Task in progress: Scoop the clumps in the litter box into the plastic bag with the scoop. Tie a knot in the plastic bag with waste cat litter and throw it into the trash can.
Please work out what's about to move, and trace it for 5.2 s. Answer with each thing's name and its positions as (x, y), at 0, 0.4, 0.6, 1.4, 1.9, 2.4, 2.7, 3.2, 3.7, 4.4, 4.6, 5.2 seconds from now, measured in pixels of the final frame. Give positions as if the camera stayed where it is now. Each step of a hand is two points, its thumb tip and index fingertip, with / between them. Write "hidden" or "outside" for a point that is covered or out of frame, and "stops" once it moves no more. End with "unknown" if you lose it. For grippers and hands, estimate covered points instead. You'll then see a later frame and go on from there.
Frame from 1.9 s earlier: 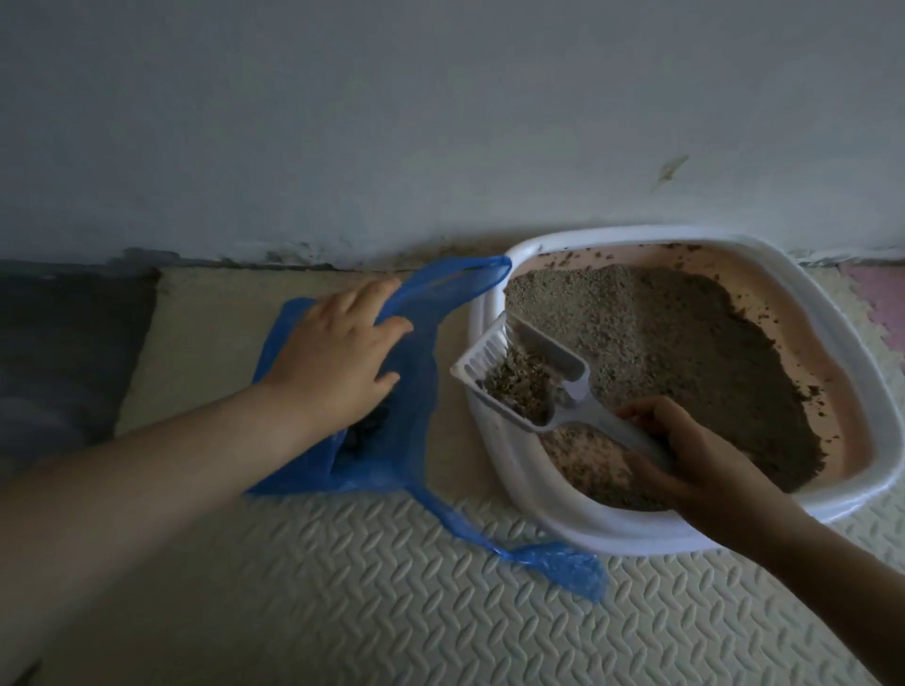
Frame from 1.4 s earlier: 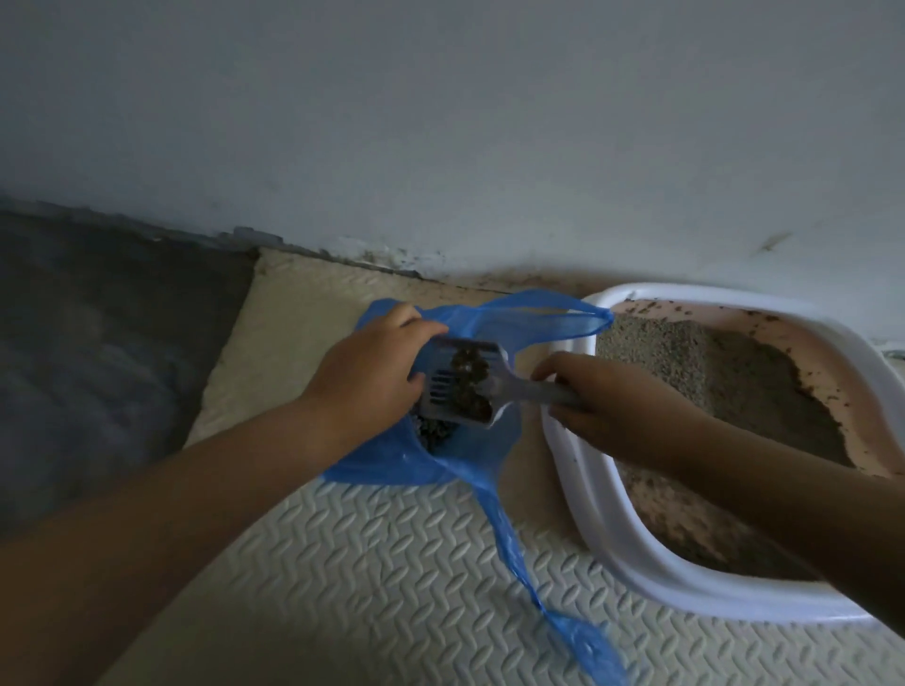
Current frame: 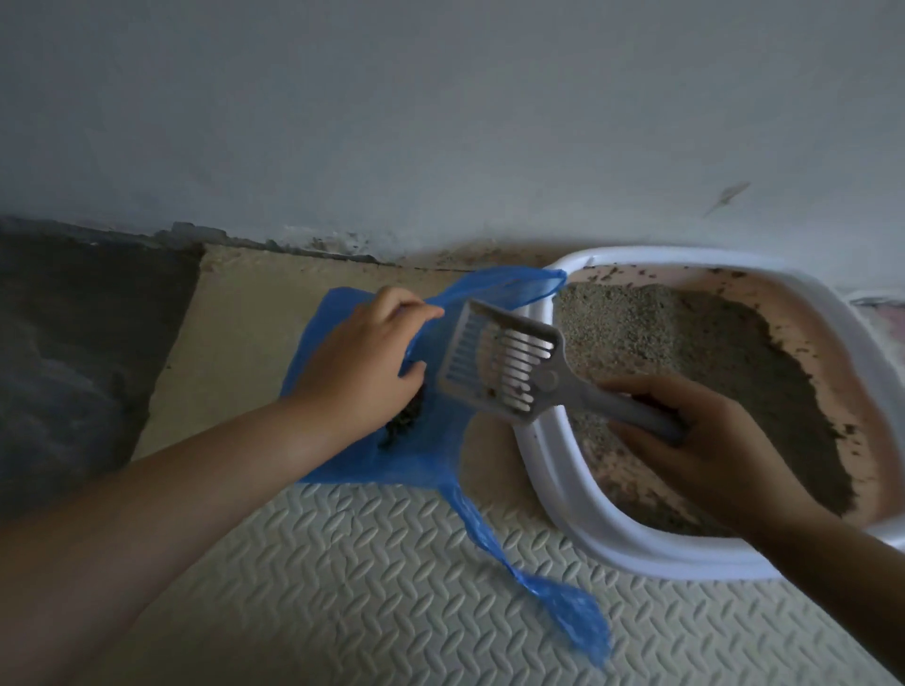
gray slotted litter scoop: (549, 383) (755, 433) (802, 452) (795, 482) (735, 473) stops
blue plastic bag: (396, 417) (411, 380) (411, 380) (411, 380) (411, 380) (393, 400) (359, 375) (268, 306) (247, 259) (287, 294) (292, 296) (329, 293)
left hand: (422, 357)/(441, 303) (577, 420)/(584, 372) (591, 442)/(587, 388) (582, 397)/(581, 362) (496, 286)/(497, 239) (494, 297)/(495, 271) (444, 235)/(445, 247) (178, 118)/(189, 144) (187, 149)/(175, 136) (319, 182)/(319, 168) (333, 182)/(314, 160) (336, 237)/(344, 265)
right hand: (613, 431)/(598, 388) (787, 497)/(792, 464) (832, 502)/(845, 494) (793, 467)/(815, 454) (477, 470)/(485, 436) (452, 458)/(456, 459) (470, 392)/(462, 390) (397, 221)/(378, 227) (377, 146)/(352, 143) (333, 172)/(322, 137) (344, 173)/(337, 168) (428, 131)/(410, 126)

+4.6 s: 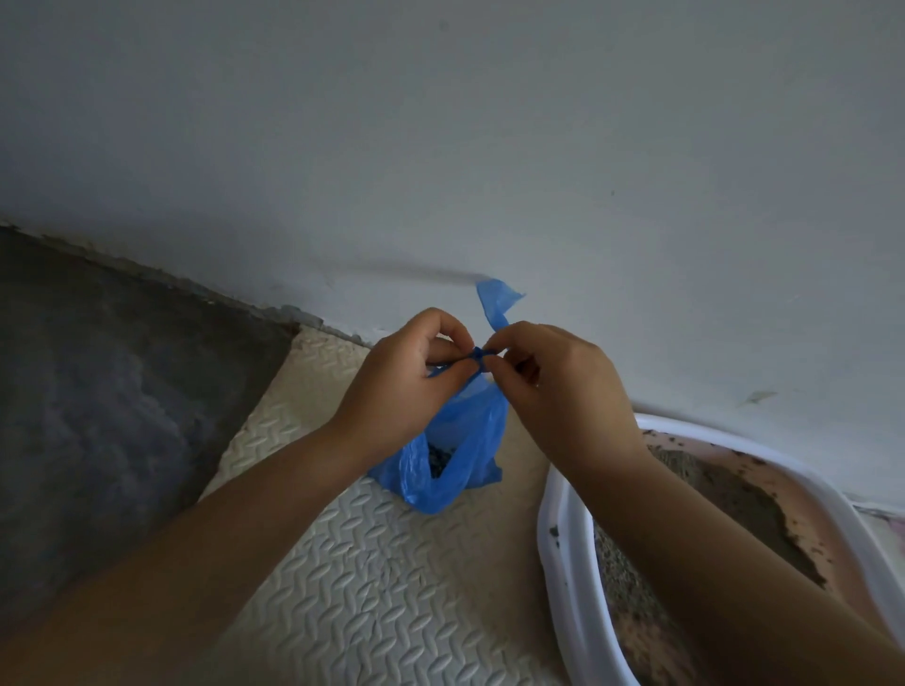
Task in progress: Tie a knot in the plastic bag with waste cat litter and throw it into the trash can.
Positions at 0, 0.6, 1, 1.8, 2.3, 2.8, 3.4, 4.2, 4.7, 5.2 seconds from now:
blue plastic bag: (450, 450) (466, 446) (461, 465) (475, 483) (472, 488) (477, 488) (475, 487) (481, 493) (484, 495) (473, 487)
left hand: (481, 359)/(474, 344) (457, 384)/(458, 407) (457, 378)/(449, 406) (483, 398)/(475, 422) (485, 400)/(483, 421) (488, 409)/(488, 425) (471, 418)/(459, 408) (490, 425)/(489, 401) (482, 426)/(482, 421) (488, 389)/(483, 400)
right hand: (490, 355)/(484, 348) (556, 340)/(546, 337) (530, 385)/(517, 350) (517, 391)/(509, 373) (503, 401)/(488, 381) (509, 418)/(505, 402) (514, 401)/(506, 406) (516, 401)/(514, 416) (553, 432)/(523, 402) (570, 394)/(567, 395)

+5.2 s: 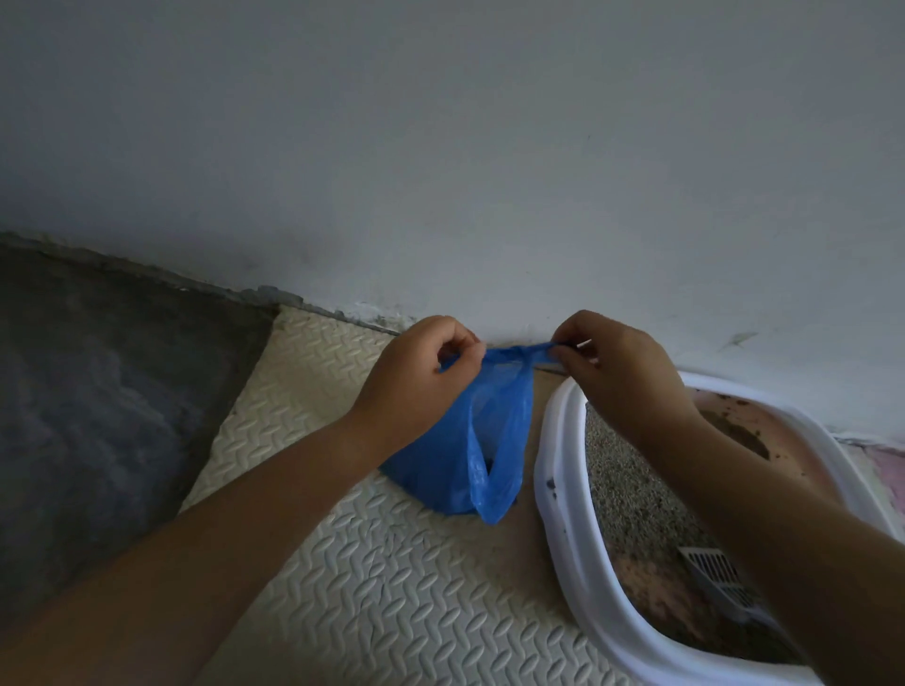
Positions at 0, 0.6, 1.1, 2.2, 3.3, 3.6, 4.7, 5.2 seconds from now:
blue plastic bag: (467, 441) (457, 429) (445, 438) (422, 423) (420, 423) (409, 420) (426, 358) hidden
left hand: (475, 347)/(471, 358) (417, 331)/(400, 349) (296, 384)/(284, 401) (441, 244)/(433, 265) (467, 345)/(451, 361) (439, 324)/(438, 341) (283, 300)/(294, 326) unknown
right hand: (557, 345)/(555, 346) (581, 337)/(573, 337) (592, 363)/(582, 366) (447, 309)/(444, 281) (457, 285)/(451, 279) (447, 411)/(456, 366) (460, 281)/(431, 231) unknown

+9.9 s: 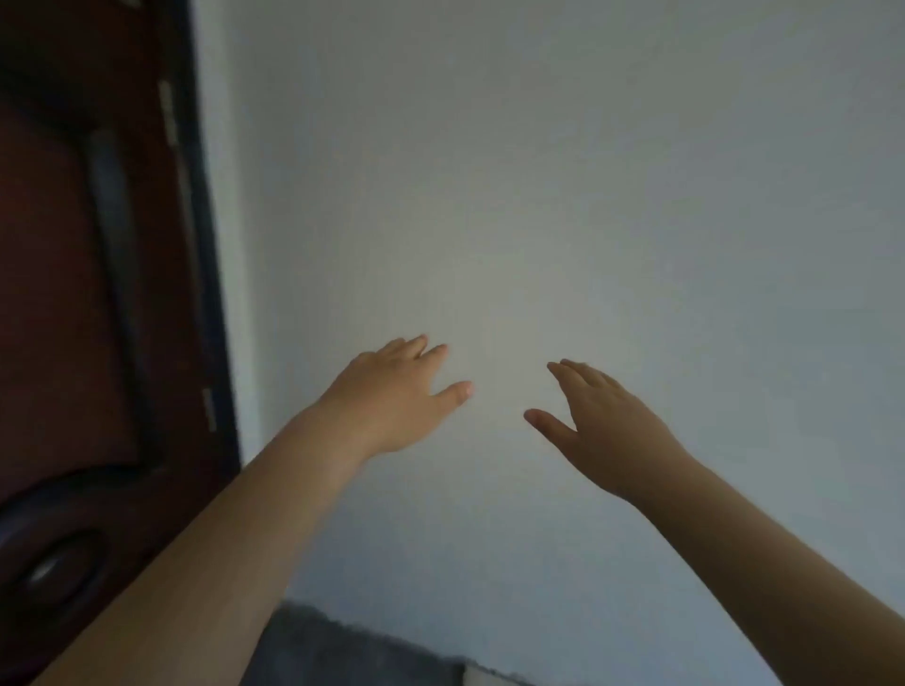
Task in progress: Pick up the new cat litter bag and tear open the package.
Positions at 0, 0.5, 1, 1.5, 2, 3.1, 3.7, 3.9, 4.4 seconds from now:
left hand: (476, 377)/(452, 331) outside outside outside outside outside outside outside outside
right hand: (529, 400)/(551, 346) outside outside outside outside outside outside outside outside

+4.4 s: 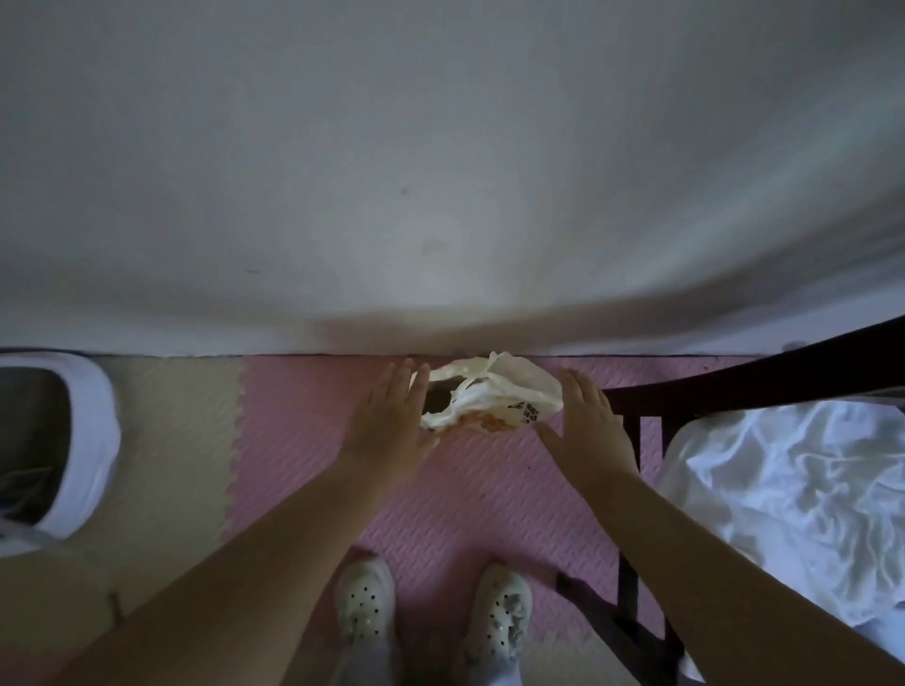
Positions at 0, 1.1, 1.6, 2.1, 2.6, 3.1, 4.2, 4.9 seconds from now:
white and yellow cat litter bag: (489, 396) (334, 302) hidden hidden hidden hidden hidden hidden

